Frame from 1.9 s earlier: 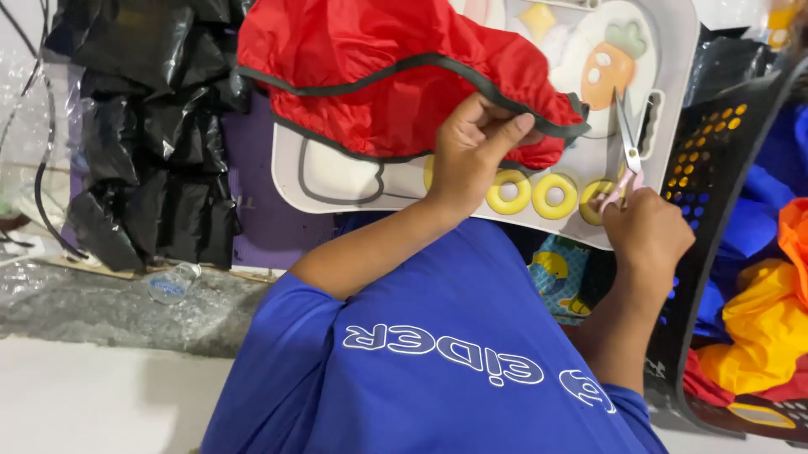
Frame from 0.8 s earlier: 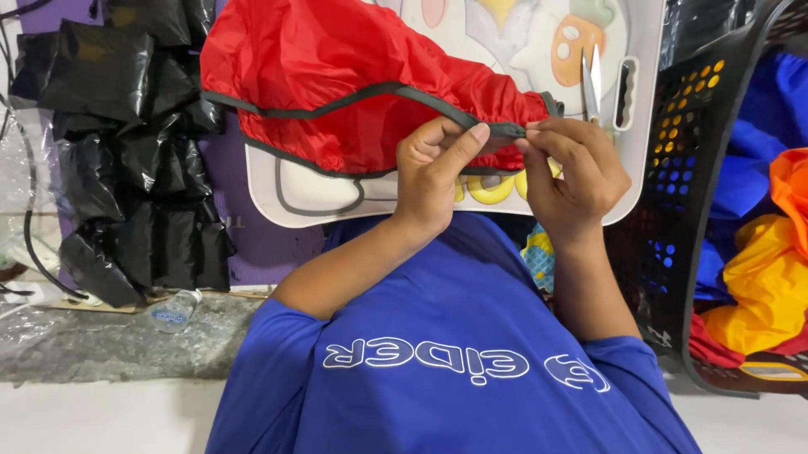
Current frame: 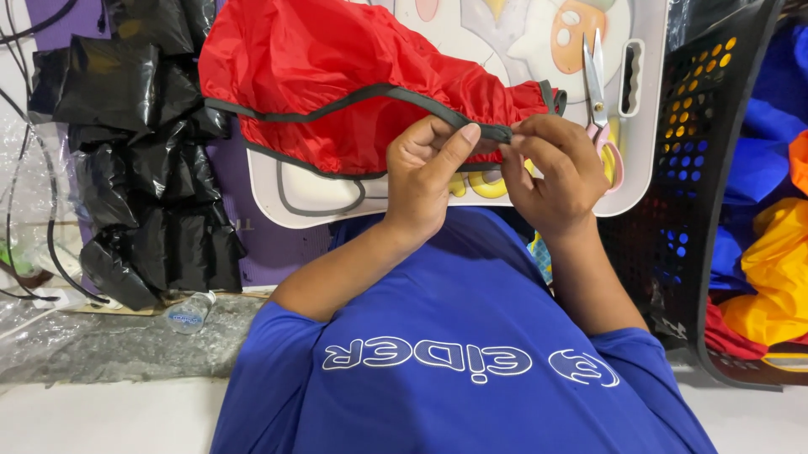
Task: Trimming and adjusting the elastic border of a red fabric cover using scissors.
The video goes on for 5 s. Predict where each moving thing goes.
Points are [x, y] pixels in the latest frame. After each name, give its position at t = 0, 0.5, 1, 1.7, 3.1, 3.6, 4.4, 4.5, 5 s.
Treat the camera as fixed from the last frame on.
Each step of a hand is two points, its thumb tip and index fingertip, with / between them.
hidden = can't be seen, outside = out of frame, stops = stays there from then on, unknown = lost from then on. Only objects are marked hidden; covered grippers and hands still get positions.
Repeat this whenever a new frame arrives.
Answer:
pink-handled scissors: [598, 113] [598, 113] [598, 113] [598, 113] [598, 113] [598, 113] [597, 113] [598, 115] [633, 146]
left hand: [469, 128]/[471, 137] [487, 137]/[482, 144] [486, 130]/[483, 138] [480, 130]/[474, 140] [471, 114]/[474, 126] [473, 125]/[469, 126] [476, 110]/[466, 117] stops
right hand: [508, 137]/[515, 138] [511, 128]/[513, 129] [515, 126]/[515, 124] [512, 119]/[506, 122] [495, 126]/[506, 130] [505, 122]/[507, 116] [590, 174]/[605, 176] [570, 174]/[604, 171] [589, 223]/[598, 186]

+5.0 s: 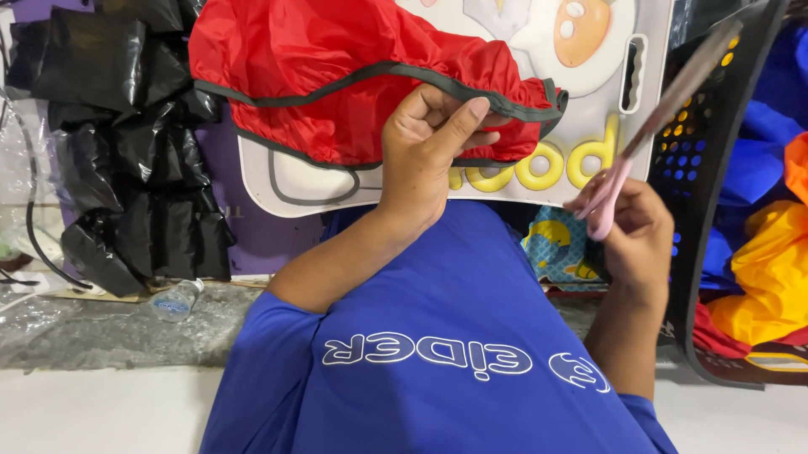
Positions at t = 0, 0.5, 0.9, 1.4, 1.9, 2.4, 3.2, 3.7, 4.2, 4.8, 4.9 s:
red fabric cover with dark elastic trim: [353, 76] [345, 78] [338, 81] [336, 80] [337, 83] stops
pink-handled scissors: [635, 145] [570, 166] [574, 162] [590, 156] [591, 153] [587, 154] [610, 149] [592, 146] [591, 148] [616, 156] [598, 162]
left hand: [481, 105]/[469, 114] [476, 113]/[470, 117] [470, 113]/[467, 117] [471, 112]/[470, 115] [473, 113]/[468, 123] [471, 113]/[470, 119] [471, 111]/[472, 119] [467, 113]/[466, 118] [465, 113]/[464, 118] [458, 104]/[457, 112] [458, 103]/[456, 112]
right hand: [588, 222]/[598, 185] [551, 209]/[599, 193] [578, 199]/[604, 189] [595, 183]/[631, 188] [585, 183]/[632, 185] [579, 181]/[628, 185] [596, 170]/[645, 181] [579, 180]/[636, 175] [582, 175]/[632, 172] [571, 193]/[631, 187] [610, 190]/[624, 190]

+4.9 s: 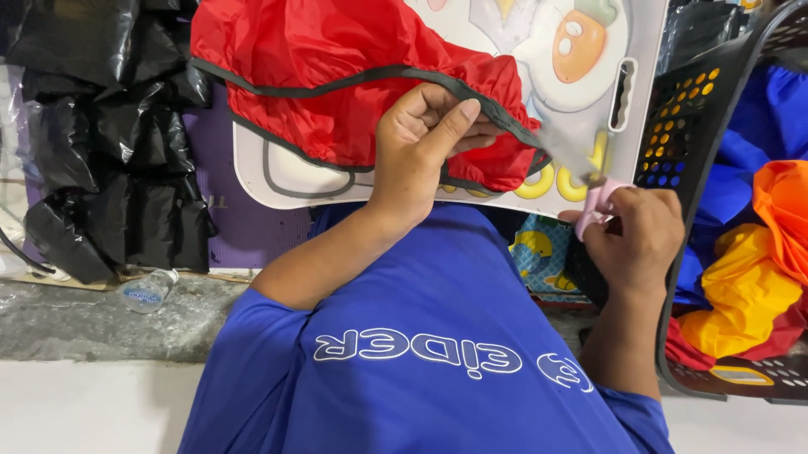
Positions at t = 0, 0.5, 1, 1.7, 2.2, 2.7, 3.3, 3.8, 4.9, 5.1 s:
red fabric cover with dark elastic trim: [351, 78] [349, 78] [353, 68] [351, 64] [346, 72] [353, 49] [351, 26] [391, 76] [410, 94] [404, 90]
pink-handled scissors: [591, 178] [565, 171] [602, 139] [605, 134] [610, 141] stops
left hand: [474, 107]/[471, 116] [472, 109]/[468, 116] [468, 113]/[440, 78] [470, 103]/[456, 90] [427, 82]/[420, 75] [459, 52]/[455, 37] [423, 21]/[440, 44] [499, 81]/[509, 82] [524, 110]/[544, 122] [526, 103]/[545, 118]
right hand: [600, 205]/[615, 205] [557, 198]/[593, 209] [597, 185]/[609, 185] [584, 181]/[609, 174] [520, 120]/[512, 130] [394, 188]/[377, 131] [529, 50]/[527, 58] [560, 95]/[557, 88] [569, 109]/[566, 105] [566, 110]/[565, 104]

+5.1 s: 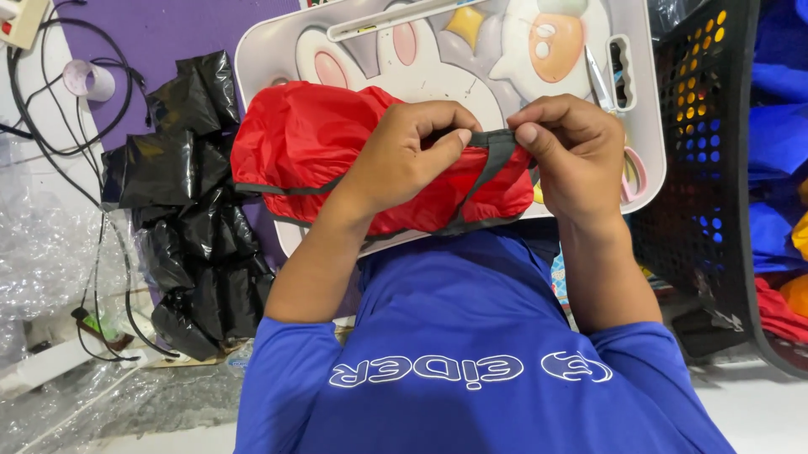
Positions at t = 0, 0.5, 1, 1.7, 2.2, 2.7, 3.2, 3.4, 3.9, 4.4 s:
red fabric cover with dark elastic trim: [359, 158] [361, 157] [369, 159] [372, 157] [371, 151] [378, 142] [393, 131] [395, 120] [403, 111] [397, 97]
left hand: [465, 136]/[487, 143] [482, 147]/[486, 150] [486, 148]/[487, 152] [486, 148]/[494, 142] [472, 163]/[469, 161] [436, 156]/[448, 160] [407, 132]/[411, 145] [404, 131]/[414, 143] [437, 96]/[452, 105] [441, 117]/[430, 108]
right hand: [518, 124]/[518, 117] [487, 142]/[494, 135] [500, 131]/[500, 139] [503, 137]/[506, 132] [508, 167]/[481, 162] [473, 143]/[480, 140] [526, 127]/[532, 132] [541, 116]/[546, 122] [423, 227]/[424, 183] [523, 109]/[520, 126]

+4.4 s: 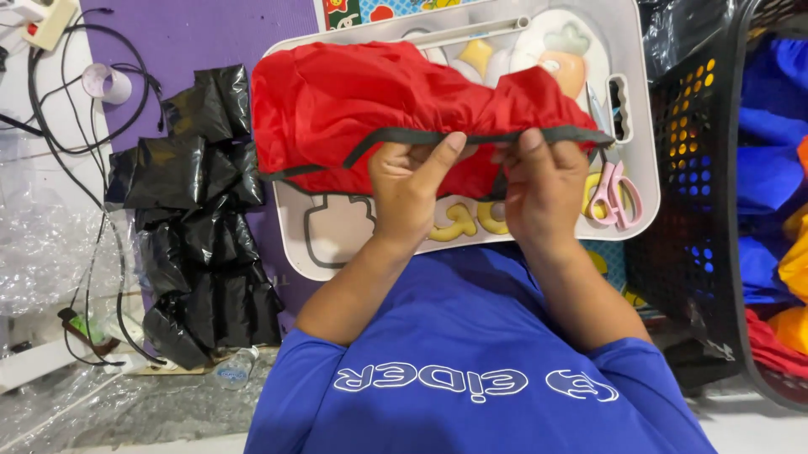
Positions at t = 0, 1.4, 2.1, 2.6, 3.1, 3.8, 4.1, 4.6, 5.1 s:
red fabric cover with dark elastic trim: [414, 116] [436, 122] [441, 135] [424, 149] [433, 145] [431, 140] [440, 135] [430, 142] [437, 141]
left hand: [455, 137]/[446, 127] [364, 161]/[375, 164] [384, 170]/[396, 174] [392, 173]/[400, 172] [376, 184]/[400, 180] [408, 188]/[397, 237] [404, 248]/[393, 252] [367, 216]/[367, 233] [362, 216]/[360, 238]
right hand: [531, 134]/[527, 150] [578, 116]/[556, 136] [515, 139]/[522, 144] [503, 160]/[519, 185] [550, 143]/[538, 150] [484, 160]/[460, 169] [494, 143]/[485, 155] [554, 146]/[540, 166] [553, 152]/[550, 178]

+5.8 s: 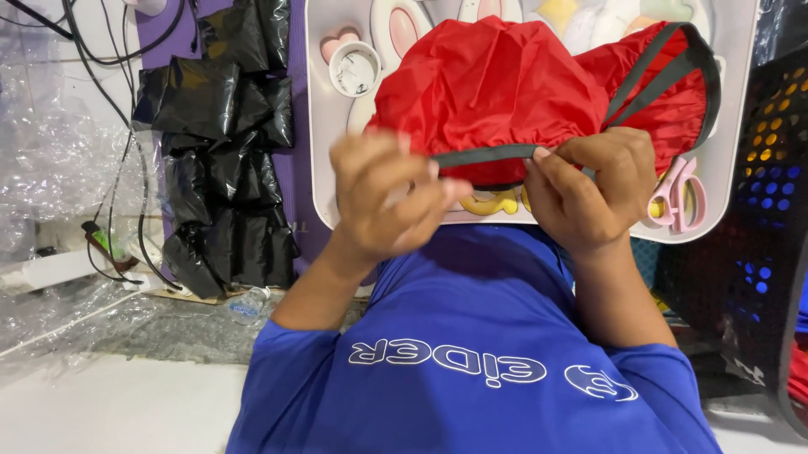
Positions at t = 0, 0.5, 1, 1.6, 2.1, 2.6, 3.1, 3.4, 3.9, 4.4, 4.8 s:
red fabric cover with dark elastic trim: [528, 103] [510, 97] [518, 97] [520, 96] [519, 96] [519, 96] [517, 96] [516, 97] [518, 95] stops
left hand: [468, 186]/[442, 187] [457, 152]/[475, 150] [454, 157]/[484, 160] [476, 168]/[486, 159] [475, 168]/[486, 159] [480, 169]/[489, 157] [491, 171]/[498, 170] [489, 171]/[493, 172] [494, 168]/[497, 169] [495, 167]/[498, 169] [495, 162]/[499, 161]
right hand: [541, 143]/[548, 162] [520, 157]/[517, 175] [521, 150]/[517, 155] [531, 147]/[526, 154] [534, 150]/[530, 153] [533, 146]/[529, 156] [508, 148]/[504, 158] [524, 148]/[523, 157] [528, 148]/[515, 156] [526, 143]/[513, 152] [523, 142]/[509, 153]

